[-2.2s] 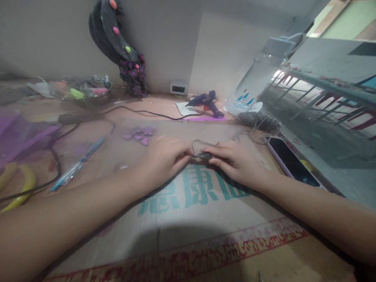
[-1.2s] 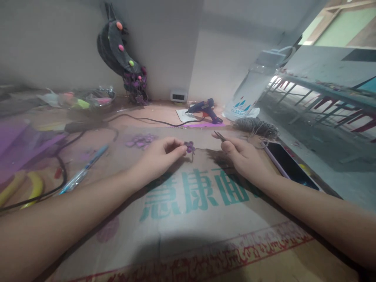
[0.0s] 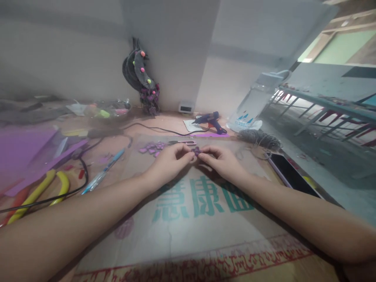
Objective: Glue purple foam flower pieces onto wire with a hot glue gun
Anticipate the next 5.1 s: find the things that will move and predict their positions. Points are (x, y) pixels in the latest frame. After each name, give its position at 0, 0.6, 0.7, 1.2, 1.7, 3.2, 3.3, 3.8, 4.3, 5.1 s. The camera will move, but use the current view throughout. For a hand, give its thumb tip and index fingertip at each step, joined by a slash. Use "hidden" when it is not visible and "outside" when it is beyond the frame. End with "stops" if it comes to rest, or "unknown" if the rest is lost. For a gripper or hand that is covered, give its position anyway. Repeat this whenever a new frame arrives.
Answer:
purple foam flower on wire: (196, 151) (197, 155) (197, 155) (197, 151) (199, 153) (203, 164) (202, 164) (199, 159) (194, 155) (192, 157)
small thread snips: (183, 143) (183, 143) (183, 143) (183, 143) (183, 143) (201, 155) (200, 155) (205, 149) (201, 151) (201, 152)
left hand: (195, 154)/(192, 158) (195, 152)/(194, 159) (195, 153)/(193, 159) (194, 150)/(193, 156) (196, 155)/(196, 150) (200, 166)/(199, 167) (199, 167)/(199, 167) (196, 156)/(195, 157) (193, 152)/(192, 155) (195, 151)/(191, 155)
right hand: (198, 155)/(197, 155) (200, 154)/(200, 157) (200, 152)/(202, 158) (201, 154)/(202, 164) (202, 153)/(202, 159) (199, 159)/(194, 155) (202, 157)/(198, 157) (208, 150)/(200, 144) (206, 153)/(199, 150) (205, 154)/(199, 151)

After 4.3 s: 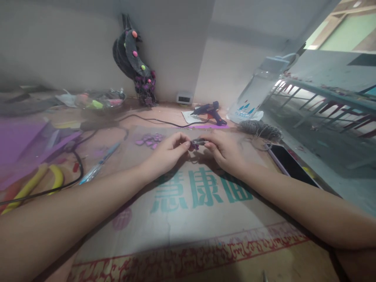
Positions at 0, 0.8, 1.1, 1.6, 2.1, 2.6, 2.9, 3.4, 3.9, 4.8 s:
small thread snips: (200, 143) (200, 143) (200, 143) (202, 137) (201, 142) (203, 138) (213, 150) (216, 149) (215, 152) (205, 138)
left hand: (192, 143)/(190, 146) (194, 142)/(190, 146) (192, 142)/(190, 146) (190, 144)/(192, 142) (194, 143)/(195, 144) (190, 140)/(190, 144) (192, 146)/(196, 147) (183, 137)/(184, 133) (194, 148)/(194, 148) (190, 143)/(196, 141)
right hand: (205, 144)/(198, 141) (204, 145)/(198, 142) (204, 144)/(198, 142) (206, 140)/(200, 135) (202, 144)/(197, 139) (204, 142)/(201, 135) (198, 150)/(198, 151) (202, 146)/(203, 150) (200, 149)/(200, 153) (206, 143)/(200, 138)

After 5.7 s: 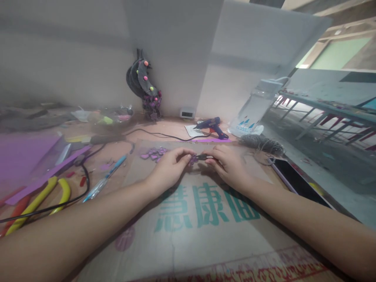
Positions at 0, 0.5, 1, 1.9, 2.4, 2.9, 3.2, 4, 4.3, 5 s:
small thread snips: (203, 157) (203, 157) (206, 151) (202, 158) (202, 158) (203, 156) (203, 157) (202, 159) (202, 159) (207, 146)
right hand: (206, 160)/(203, 156) (206, 159)/(203, 157) (210, 154)/(204, 151) (205, 159)/(201, 157) (206, 160)/(201, 158) (207, 159)/(201, 156) (206, 160)/(200, 157) (205, 161)/(201, 159) (204, 161)/(200, 159) (212, 154)/(202, 139)

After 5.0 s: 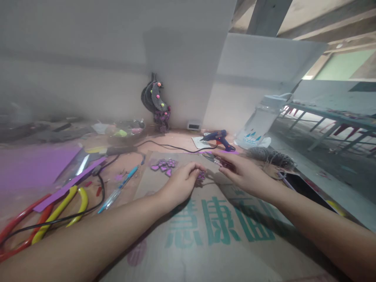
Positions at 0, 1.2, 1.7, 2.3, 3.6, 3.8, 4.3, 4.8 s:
purple foam flower on wire: (201, 177) (206, 174) (206, 176) (210, 178) (208, 177) (209, 176) (205, 171) (205, 172)
small thread snips: (214, 159) (177, 162) (177, 162) (177, 162) (177, 162) (177, 162) (198, 192) (218, 183)
left hand: (199, 169)/(205, 171) (202, 171)/(202, 165) (207, 179)/(205, 179) (208, 174)/(207, 177) (210, 184)/(207, 180) (208, 175)/(205, 178) (204, 171)/(203, 174) (206, 174)/(203, 178)
right hand: (219, 166)/(209, 151) (210, 178)/(207, 184) (210, 183)/(210, 181) (213, 180)/(212, 183) (213, 179)/(211, 183) (216, 177)/(215, 179) (208, 195)/(199, 189) (223, 186)/(211, 176)

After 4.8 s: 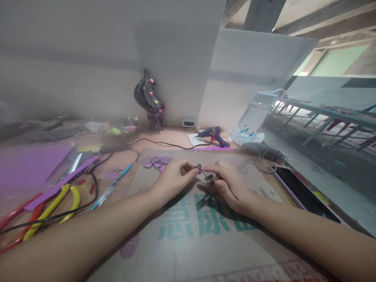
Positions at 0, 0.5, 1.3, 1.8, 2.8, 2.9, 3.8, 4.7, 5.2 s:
small thread snips: (210, 178) (209, 167) (206, 168) (206, 169) (207, 169) (207, 170) (206, 171) (212, 156) (204, 184)
right hand: (215, 181)/(203, 172) (212, 172)/(205, 163) (211, 172)/(205, 164) (212, 172)/(205, 166) (212, 173)/(205, 165) (211, 174)/(204, 166) (211, 175)/(203, 168) (215, 164)/(210, 147) (211, 169)/(204, 168)

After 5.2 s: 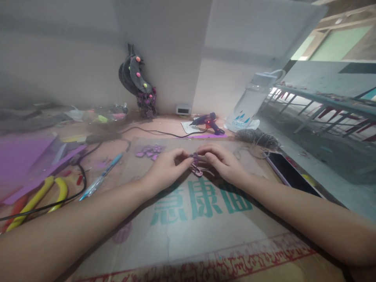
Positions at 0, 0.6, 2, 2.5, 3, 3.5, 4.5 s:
purple foam flower on wire: (195, 157) (207, 152) (197, 157) (198, 159) (197, 155) (200, 159) (197, 158)
left hand: (194, 159)/(193, 162) (195, 173)/(203, 168) (193, 159)/(190, 163) (195, 162)/(191, 165) (193, 158)/(191, 161) (196, 162)/(195, 159) (197, 172)/(199, 148)
right hand: (204, 155)/(197, 154) (211, 152)/(208, 157) (201, 162)/(195, 156) (199, 163)/(198, 169) (199, 166)/(198, 173) (202, 160)/(201, 164) (202, 161)/(201, 165)

